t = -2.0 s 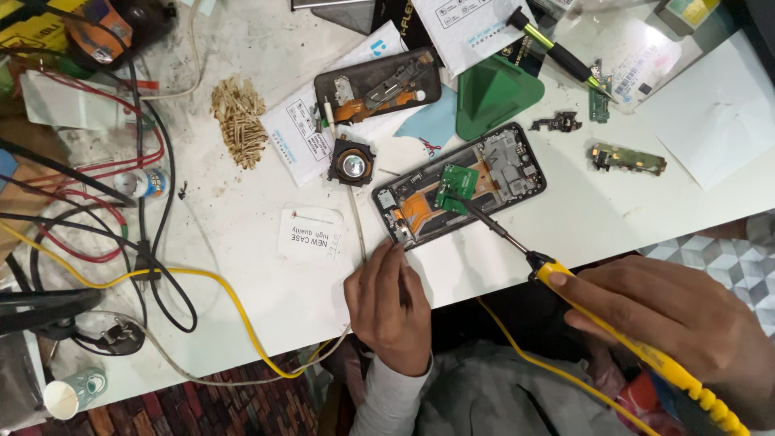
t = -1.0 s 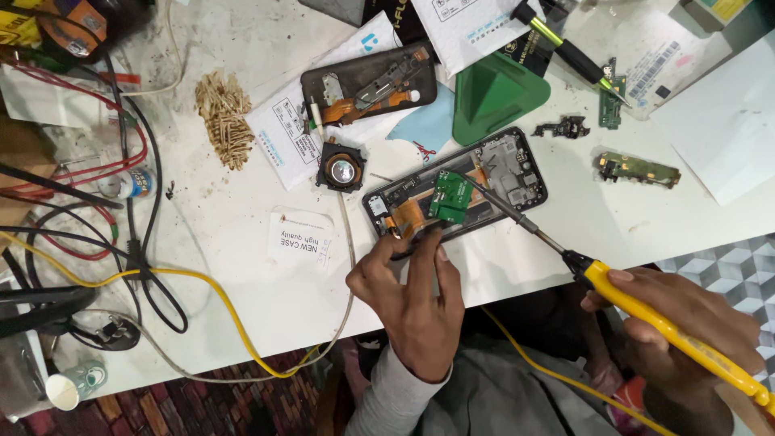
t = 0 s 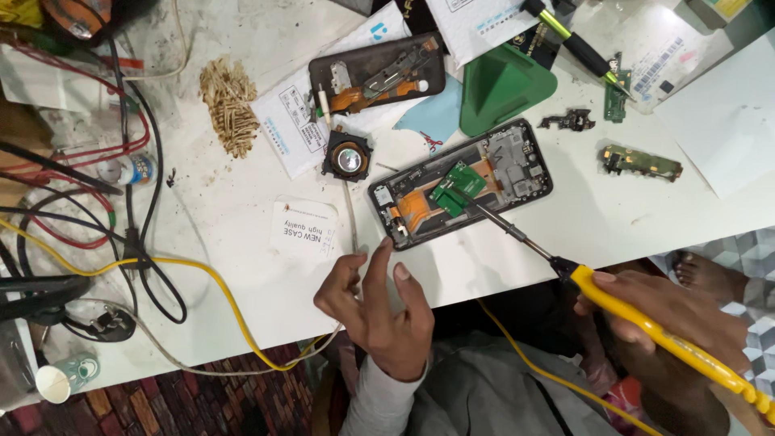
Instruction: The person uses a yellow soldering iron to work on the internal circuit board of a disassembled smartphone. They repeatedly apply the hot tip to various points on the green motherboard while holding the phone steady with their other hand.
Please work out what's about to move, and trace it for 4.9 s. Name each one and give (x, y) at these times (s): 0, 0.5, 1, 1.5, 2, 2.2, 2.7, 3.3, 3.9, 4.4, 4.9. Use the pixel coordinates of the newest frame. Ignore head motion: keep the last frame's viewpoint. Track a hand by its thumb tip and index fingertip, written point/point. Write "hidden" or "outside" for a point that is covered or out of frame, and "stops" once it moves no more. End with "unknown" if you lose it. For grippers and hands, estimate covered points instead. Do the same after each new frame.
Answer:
yellow soldering iron: (620, 308) (607, 306) (605, 306) (588, 315) (583, 307) (584, 309) (577, 264) (583, 314) (598, 308) (588, 307) (589, 303)
right hand: (619, 313)/(605, 277) (604, 316)/(583, 290) (592, 306)/(596, 279) (571, 319)/(566, 266) (570, 328)/(550, 259) (570, 328)/(548, 259) (551, 283)/(541, 221) (571, 337)/(556, 270) (583, 310)/(588, 263) (565, 310)/(577, 266) (563, 307)/(574, 259)

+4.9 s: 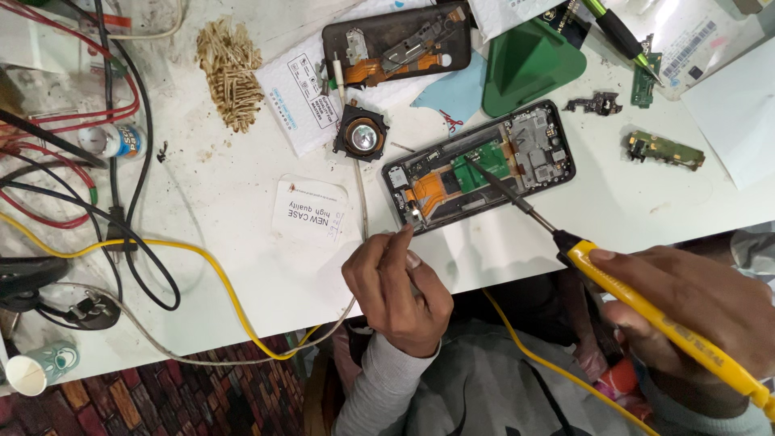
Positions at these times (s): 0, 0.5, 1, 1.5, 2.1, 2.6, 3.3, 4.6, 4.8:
yellow soldering iron: (624, 291) (631, 288) (623, 292) (607, 292) (621, 289) (620, 287) (622, 271) (572, 197) (433, 164)
left hand: (401, 255)/(402, 225) (400, 254)/(403, 225) (400, 256)/(403, 224) (399, 256)/(402, 223) (402, 256)/(402, 225) (402, 255)/(402, 224) (401, 253)/(402, 223) (412, 254)/(412, 236) (417, 250)/(412, 237)
right hand: (595, 293)/(609, 245) (611, 295)/(617, 243) (593, 307)/(598, 243) (584, 328)/(563, 250) (592, 324)/(581, 243) (588, 323)/(576, 242) (584, 307)/(576, 214) (571, 213)/(552, 154) (426, 184)/(397, 128)

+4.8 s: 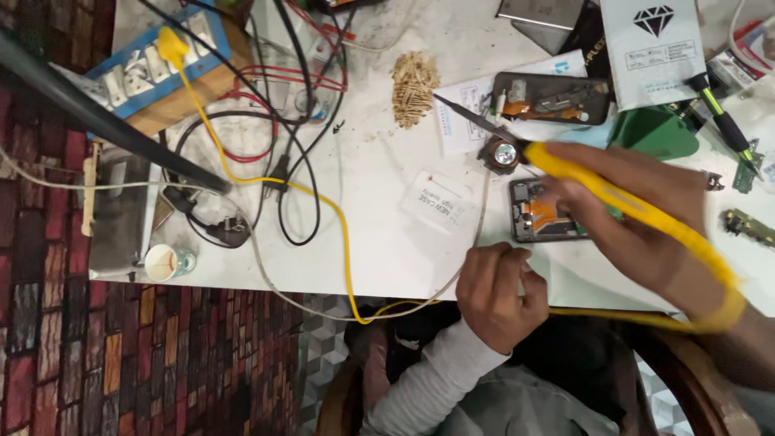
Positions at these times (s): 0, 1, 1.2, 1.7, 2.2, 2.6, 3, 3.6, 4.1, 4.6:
yellow soldering iron: (581, 177) (515, 128) (513, 126) (537, 112) (517, 123) (532, 134) (586, 147) (750, 395) (714, 357) (696, 352)
left hand: (518, 265)/(521, 250) (517, 265)/(520, 254) (515, 265)/(521, 251) (517, 266)/(522, 251) (513, 265)/(519, 252) (517, 263)/(522, 252) (510, 270)/(519, 256) (495, 267)/(510, 255) (501, 268)/(514, 254) (501, 271)/(515, 253)
right hand: (571, 190)/(559, 150) (496, 133)/(483, 108) (494, 125)/(480, 103) (513, 115)/(498, 92) (498, 124)/(484, 102) (517, 135)/(499, 113) (575, 144)/(560, 120) (741, 383)/(731, 348) (705, 337)/(699, 319) (685, 344)/(681, 315)

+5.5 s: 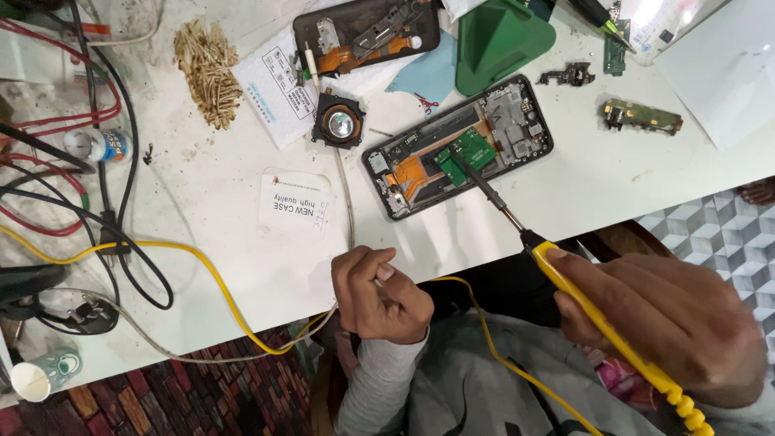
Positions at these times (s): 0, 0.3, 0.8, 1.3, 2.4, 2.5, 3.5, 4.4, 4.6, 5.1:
yellow soldering iron: (580, 298) (580, 295) (606, 289) (596, 278) (599, 273) (598, 272) (597, 254) (602, 235) (604, 246) (611, 262)
right hand: (567, 297)/(560, 247) (563, 301)/(558, 243) (583, 300)/(597, 251) (569, 284)/(590, 236) (578, 292)/(581, 228) (577, 287)/(580, 224) (574, 271)/(568, 208) (576, 254)/(566, 188) (585, 266)/(576, 202) (604, 277)/(593, 218)

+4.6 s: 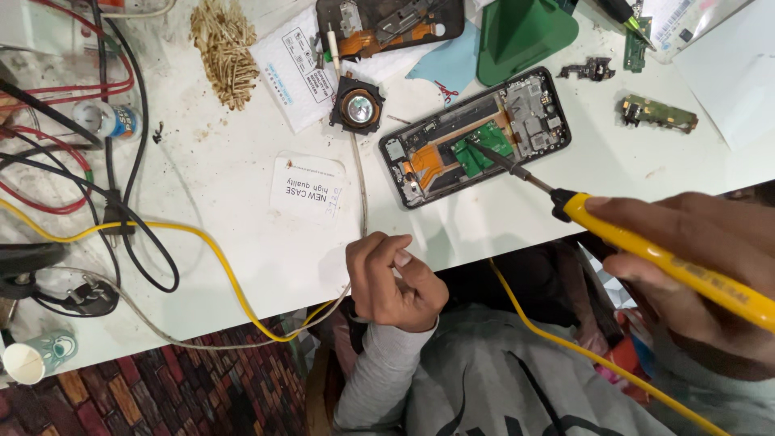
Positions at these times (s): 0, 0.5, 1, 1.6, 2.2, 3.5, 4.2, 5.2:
yellow soldering iron: (630, 240) (635, 257) (631, 250) (630, 252) (636, 244) (509, 180) (310, 108) (533, 111)
left hand: (391, 254)/(397, 235) (391, 252)/(397, 233) (391, 252)/(397, 235) (392, 253)/(398, 233) (394, 252)/(400, 233) (407, 245)/(409, 233) (407, 249)/(404, 236) (404, 250)/(405, 236)
right hand: (609, 260)/(602, 195) (627, 272)/(618, 212) (605, 267)/(606, 201) (608, 271)/(608, 203) (618, 256)/(618, 200) (499, 199)/(494, 140) (282, 130)/(267, 87) (531, 129)/(514, 65)

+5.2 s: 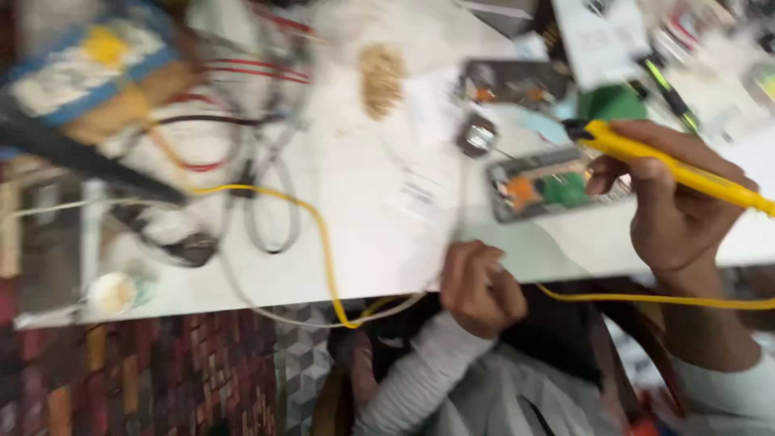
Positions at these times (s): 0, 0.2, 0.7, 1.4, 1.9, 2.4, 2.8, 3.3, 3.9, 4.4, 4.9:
yellow soldering iron: (636, 151) (745, 286) (691, 323) (678, 307) (681, 300) (693, 290) (707, 256) (690, 286) (705, 287) (704, 277) (732, 279)
left hand: (490, 262)/(495, 248) (489, 260)/(497, 250) (483, 257)/(492, 247) (485, 257)/(490, 246) (482, 260)/(488, 249) (484, 261)/(488, 249) (483, 259)/(489, 249) (508, 259)/(512, 240) (540, 254)/(539, 224) (540, 253)/(537, 225) (542, 251)/(543, 221)
right hand: (640, 158)/(620, 126) (749, 288)/(732, 249) (683, 319)/(674, 296) (661, 304)/(665, 275) (660, 296)/(669, 265) (668, 289)/(673, 247) (694, 256)/(677, 224) (673, 291)/(675, 250) (679, 282)/(692, 252) (690, 275)/(690, 247) (738, 275)/(724, 252)

